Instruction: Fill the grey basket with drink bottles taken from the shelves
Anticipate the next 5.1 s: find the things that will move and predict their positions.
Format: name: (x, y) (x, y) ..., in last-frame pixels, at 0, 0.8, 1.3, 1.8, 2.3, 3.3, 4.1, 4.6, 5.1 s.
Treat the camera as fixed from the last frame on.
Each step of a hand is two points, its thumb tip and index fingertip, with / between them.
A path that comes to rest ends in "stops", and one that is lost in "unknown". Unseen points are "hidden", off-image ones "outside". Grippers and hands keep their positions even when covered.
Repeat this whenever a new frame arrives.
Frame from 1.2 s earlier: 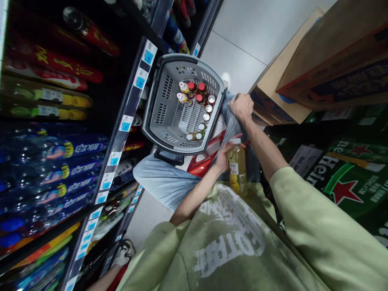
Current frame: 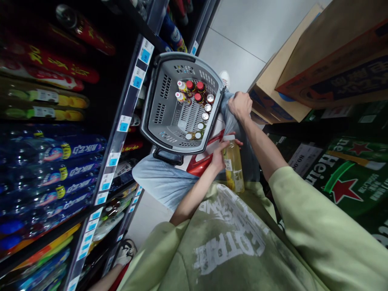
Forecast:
yellow drink bottle with white cap: (233, 165) (222, 165) (195, 148) (167, 138) (172, 135) (189, 121) (194, 119) (193, 119) (189, 123)
left hand: (231, 137)/(235, 135) (202, 148)/(200, 151) (172, 143)/(170, 150) (156, 137)/(149, 146) (169, 135)/(163, 135) (192, 123)/(188, 120) (201, 124)/(198, 121) (197, 118)/(195, 120) (194, 138)/(192, 135)
right hand: (230, 95)/(235, 97) (229, 97)/(234, 100) (230, 98)/(234, 100) stops

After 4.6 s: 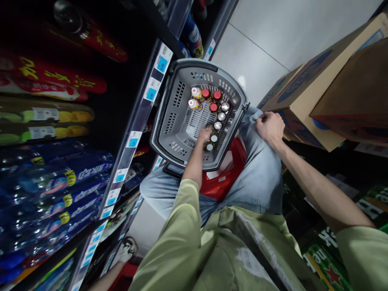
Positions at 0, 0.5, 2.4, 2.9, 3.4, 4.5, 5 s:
red herbal tea bottle with yellow lettering: (61, 75) (61, 75) hidden hidden (63, 84) (158, 207) (179, 202)
left hand: (210, 127)/(208, 128) (206, 149)/(203, 145) unknown
right hand: (260, 119)/(259, 120) (258, 120)/(258, 119) (254, 123)/(253, 125) (253, 121)/(252, 122) (250, 122)/(250, 122) (240, 144)/(234, 136) unknown

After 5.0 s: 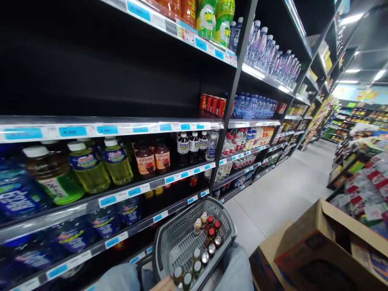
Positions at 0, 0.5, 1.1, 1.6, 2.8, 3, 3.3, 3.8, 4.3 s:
red herbal tea bottle with yellow lettering: (165, 286) outside outside outside outside outside outside outside outside

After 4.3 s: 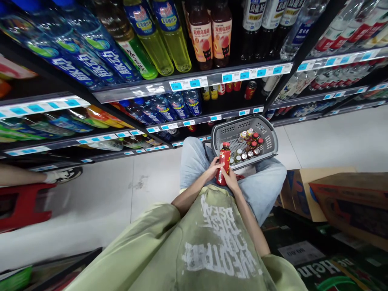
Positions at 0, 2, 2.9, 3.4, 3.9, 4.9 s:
red herbal tea bottle with yellow lettering: (224, 164) (226, 166) (243, 175) (245, 176) (242, 174) (237, 169)
left hand: (224, 164)/(222, 159) (222, 160)/(224, 157) (233, 178)/(233, 171) (236, 179)/(234, 175) (233, 176)/(231, 174) (228, 169)/(227, 168)

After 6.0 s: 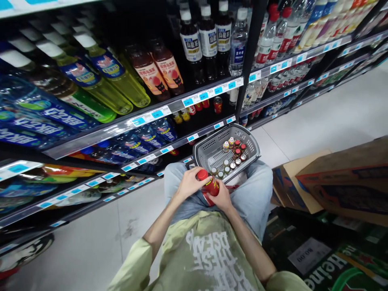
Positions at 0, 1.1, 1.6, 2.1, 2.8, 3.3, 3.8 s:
red herbal tea bottle with yellow lettering: (208, 184) (224, 151) (231, 146) (231, 150) stops
left hand: (213, 176)/(206, 175) (221, 151)/(228, 149) (233, 147)/(234, 143) (233, 150)/(234, 145) (225, 195)/(228, 194) (227, 193)/(229, 196) (219, 191)/(220, 190)
right hand: (207, 193)/(213, 180) (256, 168)/(255, 174) (261, 164)/(260, 167) stops

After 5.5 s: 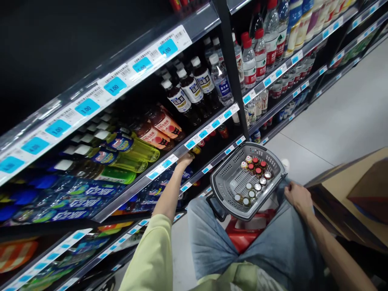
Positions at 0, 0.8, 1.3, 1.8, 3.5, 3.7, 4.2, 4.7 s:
yellow drink bottle with white cap: (190, 154) (211, 188) (238, 228) (220, 241) (239, 226) stops
left hand: (194, 156)/(191, 151) (210, 195)/(205, 192) (237, 226)/(231, 225) (216, 230)/(215, 224) (227, 212)/(229, 214) (229, 214)/(229, 213) stops
right hand: (288, 186)/(289, 189) (288, 187)/(287, 189) (277, 198)/(276, 194) unknown

